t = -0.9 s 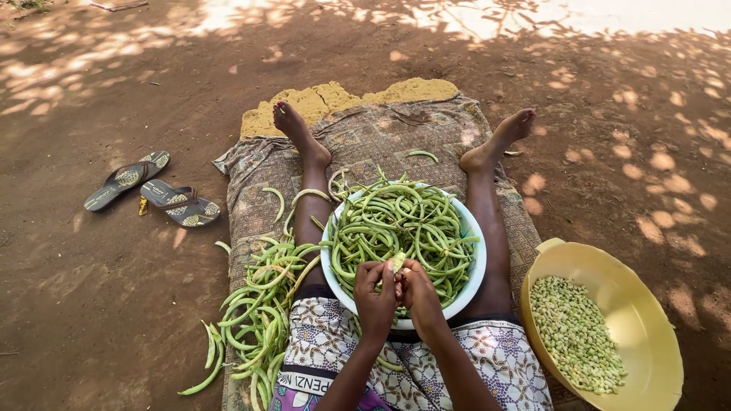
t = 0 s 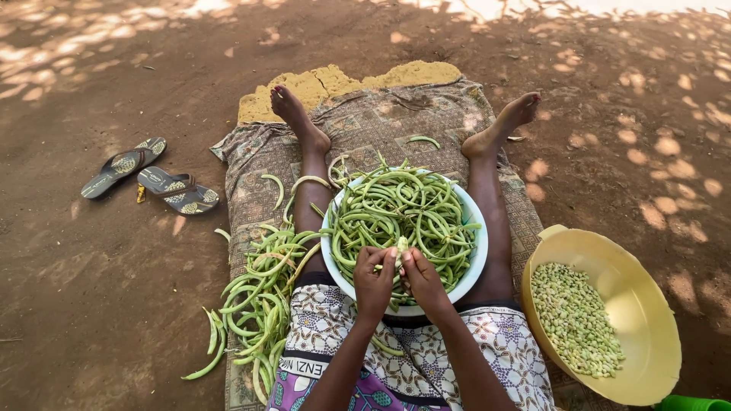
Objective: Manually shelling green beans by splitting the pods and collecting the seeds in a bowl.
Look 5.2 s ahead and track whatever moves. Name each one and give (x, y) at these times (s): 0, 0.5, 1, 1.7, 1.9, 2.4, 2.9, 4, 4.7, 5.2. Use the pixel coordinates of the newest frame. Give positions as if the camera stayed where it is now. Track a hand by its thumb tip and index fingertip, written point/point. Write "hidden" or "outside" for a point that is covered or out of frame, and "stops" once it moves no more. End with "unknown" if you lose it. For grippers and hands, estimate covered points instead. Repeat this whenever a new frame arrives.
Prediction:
green bean pod: (401, 250) (399, 248) (407, 247) (412, 246) (417, 250) (414, 246) (416, 243) (415, 248) (409, 243) (409, 283)
left hand: (390, 250)/(394, 246) (387, 252)/(392, 249) (394, 253)/(395, 249) (405, 261)/(402, 240) (409, 265)/(410, 244) (404, 260)/(403, 238) (409, 266)/(411, 246) (409, 263)/(408, 244) (409, 268)/(405, 245) (412, 277)/(410, 241)
right hand: (408, 253)/(400, 267) (398, 254)/(394, 268) (405, 260)/(397, 271) (427, 247)/(410, 249) (423, 247)/(411, 255) (424, 247)/(411, 251) (423, 248)/(412, 250) (422, 260)/(409, 252) (531, 274)/(527, 279) (424, 260)/(408, 259)

